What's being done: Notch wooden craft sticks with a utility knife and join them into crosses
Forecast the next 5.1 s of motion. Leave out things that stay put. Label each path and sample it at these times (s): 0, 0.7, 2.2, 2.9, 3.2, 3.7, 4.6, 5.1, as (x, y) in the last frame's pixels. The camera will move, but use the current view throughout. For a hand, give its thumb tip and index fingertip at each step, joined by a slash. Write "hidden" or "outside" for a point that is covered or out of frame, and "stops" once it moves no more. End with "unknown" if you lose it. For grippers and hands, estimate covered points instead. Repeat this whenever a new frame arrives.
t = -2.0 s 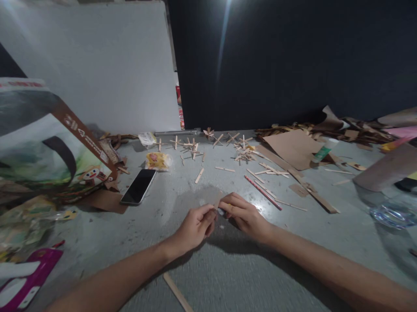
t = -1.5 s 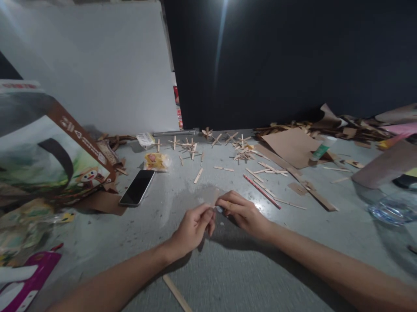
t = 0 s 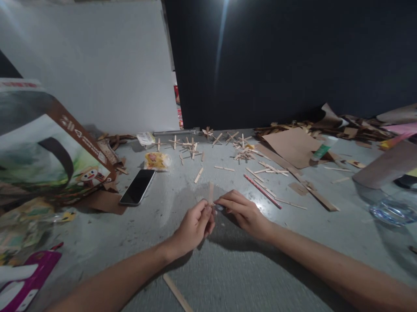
left hand: (212, 205)/(211, 220) (217, 207)/(213, 222) (221, 209)/(215, 226) (222, 212)/(214, 230) (222, 212)/(215, 230) (222, 212)/(213, 229) (223, 213)/(215, 230) (216, 204)/(214, 221)

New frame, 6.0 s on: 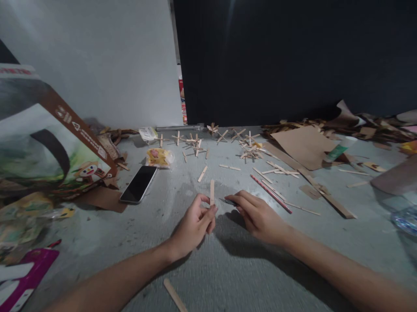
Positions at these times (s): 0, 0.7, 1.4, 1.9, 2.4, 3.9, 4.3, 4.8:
yellow and black utility knife: (233, 203) (237, 193) (236, 201) (238, 206) (245, 201) (223, 210) (230, 206) (227, 214)
wooden craft stick: (212, 194) (213, 194) (203, 193) (212, 204) (221, 204) (210, 208) (209, 203) (212, 217)
left hand: (218, 204)/(211, 207) (212, 201)/(214, 201) (218, 200)/(203, 177) (216, 199)/(204, 202) (219, 200)/(222, 219) (209, 205)/(210, 209) (209, 208)/(212, 200) (212, 214)/(215, 205)
right hand: (239, 207)/(224, 202) (240, 198)/(229, 191) (234, 201)/(228, 205) (223, 208)/(229, 218) (227, 198)/(231, 208) (230, 218)/(217, 203) (220, 216)/(222, 212) (213, 224)/(222, 222)

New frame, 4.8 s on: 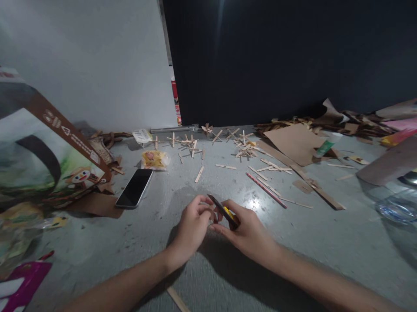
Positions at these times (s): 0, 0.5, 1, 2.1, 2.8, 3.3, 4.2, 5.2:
yellow and black utility knife: (225, 213) (243, 190) (237, 199) (219, 203) (218, 204) (218, 206) (225, 209) (222, 206)
wooden craft stick: (211, 218) (221, 202) (210, 196) (212, 195) (213, 194) (212, 194) (211, 192) (211, 190)
left hand: (211, 214)/(213, 205) (214, 207)/(217, 208) (203, 200)/(206, 203) (206, 197)/(206, 202) (205, 198)/(211, 199) (206, 196)/(212, 198) (206, 196)/(210, 197) (206, 194)/(210, 195)
right hand: (212, 224)/(221, 221) (230, 190)/(235, 202) (235, 203)/(233, 198) (227, 216)/(216, 197) (230, 223)/(215, 199) (230, 225)/(216, 201) (226, 224)/(214, 200) (228, 222)/(216, 198)

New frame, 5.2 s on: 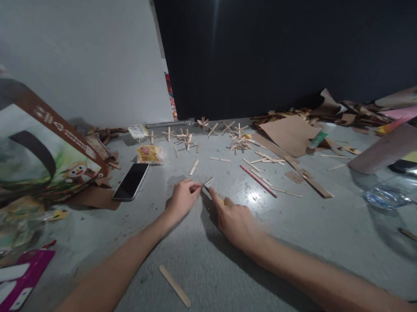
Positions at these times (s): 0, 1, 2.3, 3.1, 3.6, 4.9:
yellow and black utility knife: (215, 198) (214, 198) (233, 183) (234, 183) (233, 184) (232, 188)
wooden craft stick: (205, 183) (205, 184) (213, 194) stops
left hand: (200, 187)/(204, 188) (201, 188)/(205, 189) (212, 199)/(210, 199) (213, 200)/(208, 200) (208, 193)/(205, 197) (207, 196)/(207, 202)
right hand: (221, 212)/(210, 190) (216, 210)/(207, 192) (220, 184)/(224, 193) (220, 184)/(227, 194) (219, 186)/(226, 194) (221, 190)/(221, 193)

